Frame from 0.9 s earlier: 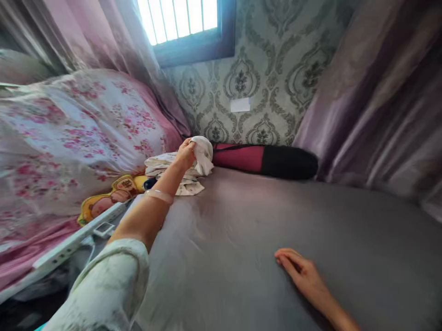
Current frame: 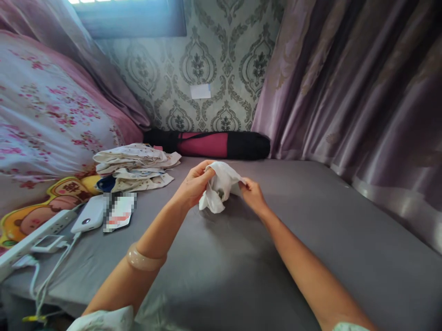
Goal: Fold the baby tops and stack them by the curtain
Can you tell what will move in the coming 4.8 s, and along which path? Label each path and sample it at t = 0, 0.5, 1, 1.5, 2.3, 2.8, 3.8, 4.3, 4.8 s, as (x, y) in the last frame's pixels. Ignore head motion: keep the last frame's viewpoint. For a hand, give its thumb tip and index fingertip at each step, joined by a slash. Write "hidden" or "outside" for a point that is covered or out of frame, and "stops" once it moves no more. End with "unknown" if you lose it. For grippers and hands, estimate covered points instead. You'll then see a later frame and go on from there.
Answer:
white baby top with bear print: (220, 184) (262, 195) (254, 220) (245, 217) (244, 206) (254, 199) (241, 190) (238, 192) (231, 158)
left hand: (219, 167)/(221, 167) (228, 183)/(235, 172) (242, 202)/(247, 195) (243, 193)/(241, 199) (231, 217)/(222, 212) (216, 189)/(217, 187) (215, 166)/(213, 167) (213, 166)/(211, 167) (209, 121)/(205, 122)
right hand: (239, 180)/(234, 181) (285, 186)/(281, 188) (280, 221)/(281, 225) (247, 199)/(243, 198) (252, 184)/(252, 186) (263, 172)/(263, 174) (273, 166)/(268, 169) (273, 165)/(272, 168) (282, 126)/(280, 130)

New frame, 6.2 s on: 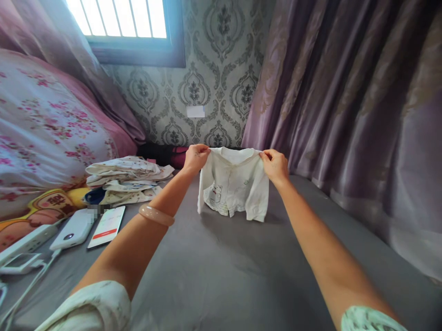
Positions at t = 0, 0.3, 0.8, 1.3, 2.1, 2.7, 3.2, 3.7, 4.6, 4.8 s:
white baby top with bear print: (232, 183) (230, 181) (230, 221) (226, 243) (225, 224) (224, 226) (224, 224) (230, 219) (223, 216) (222, 216)
left hand: (210, 150)/(211, 151) (201, 154)/(204, 153) (196, 160)/(196, 164) (206, 197)/(207, 198) (210, 187)/(209, 189) (215, 190)/(214, 191) (215, 188)/(212, 189) (231, 196)/(234, 192) (250, 207)/(248, 200) (245, 203)/(247, 199)
right hand: (259, 150)/(258, 155) (259, 152)/(257, 156) (263, 160)/(263, 166) (245, 200)/(245, 203) (242, 192)/(243, 194) (237, 190)/(237, 192) (238, 190)/(237, 190) (268, 200)/(269, 202) (299, 221)/(289, 219) (293, 213)/(293, 213)

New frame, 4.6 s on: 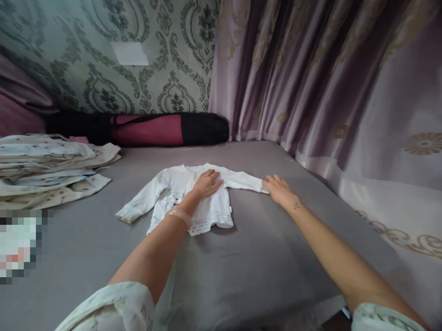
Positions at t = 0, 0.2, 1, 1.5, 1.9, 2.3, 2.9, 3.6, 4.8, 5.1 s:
left hand: (222, 181)/(220, 174) (217, 178)/(218, 173) (220, 180)/(218, 173) (199, 199)/(200, 188) (154, 212)/(160, 196) (123, 207)/(119, 208) (130, 205)/(124, 209) (102, 188)/(105, 186) (142, 187)/(139, 181) (144, 220)/(143, 216)
right hand: (270, 187)/(261, 186) (264, 180)/(265, 179) (266, 179)/(269, 179) (213, 175)/(214, 168) (201, 173)/(205, 166) (200, 173)/(204, 166) (171, 174)/(172, 169) (163, 176)/(169, 167) (182, 168)/(183, 159) (224, 190)/(224, 188)

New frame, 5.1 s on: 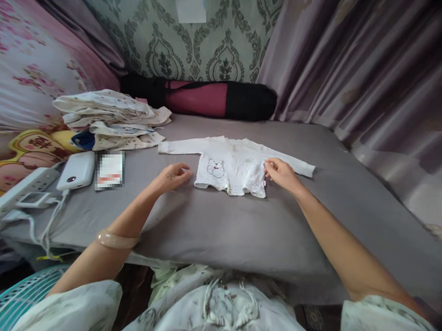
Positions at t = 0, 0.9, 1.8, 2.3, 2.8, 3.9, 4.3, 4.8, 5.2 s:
left hand: (194, 173)/(192, 171) (197, 180)/(198, 172) (199, 181)/(202, 175) (224, 192)/(228, 185) (226, 189)/(229, 188) (222, 194)/(227, 197) (222, 171)/(217, 160) (220, 171)/(217, 160) (226, 179)/(227, 167)
right hand: (265, 164)/(263, 163) (266, 192)/(262, 183) (272, 183)/(267, 189) (248, 172)/(252, 162) (240, 197)/(235, 193) (235, 195)/(232, 196) (239, 174)/(240, 161) (237, 175)/(238, 163) (229, 180)/(229, 167)

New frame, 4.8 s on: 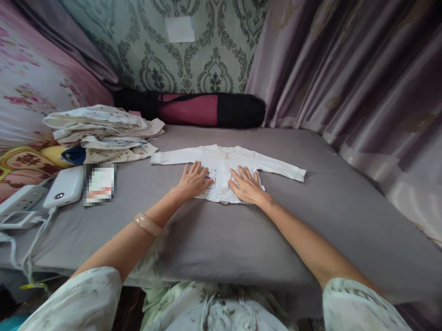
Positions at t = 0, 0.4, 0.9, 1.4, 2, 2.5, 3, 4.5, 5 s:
left hand: (213, 180)/(210, 168) (219, 187)/(220, 175) (212, 180)/(207, 169) (213, 184)/(209, 173) (213, 183)/(212, 180) (213, 184)/(208, 172) (213, 183)/(207, 173) (228, 192)/(228, 180) (235, 172)/(231, 176)
right hand: (229, 183)/(230, 171) (221, 188)/(221, 175) (237, 180)/(242, 168) (228, 158)/(234, 152) (222, 153)/(226, 146) (202, 152)/(208, 146) (203, 148)/(206, 143) (233, 192)/(235, 178) (296, 166)/(290, 166)

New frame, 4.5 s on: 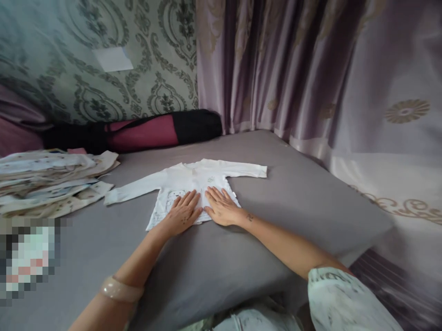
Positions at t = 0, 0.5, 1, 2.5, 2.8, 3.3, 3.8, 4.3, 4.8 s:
white baby top with bear print: (192, 188) (197, 192) (197, 192) (203, 191) (200, 191) stops
left hand: (201, 209)/(200, 196) (203, 186)/(202, 191) (217, 174)/(218, 165) unknown
right hand: (206, 208)/(205, 192) (257, 164)/(254, 165) (258, 169)/(260, 168) (224, 147)/(223, 148) (215, 151)/(214, 152) (194, 158)/(195, 164) (187, 164)/(189, 170) (196, 171)/(196, 164) (195, 173)/(196, 166)

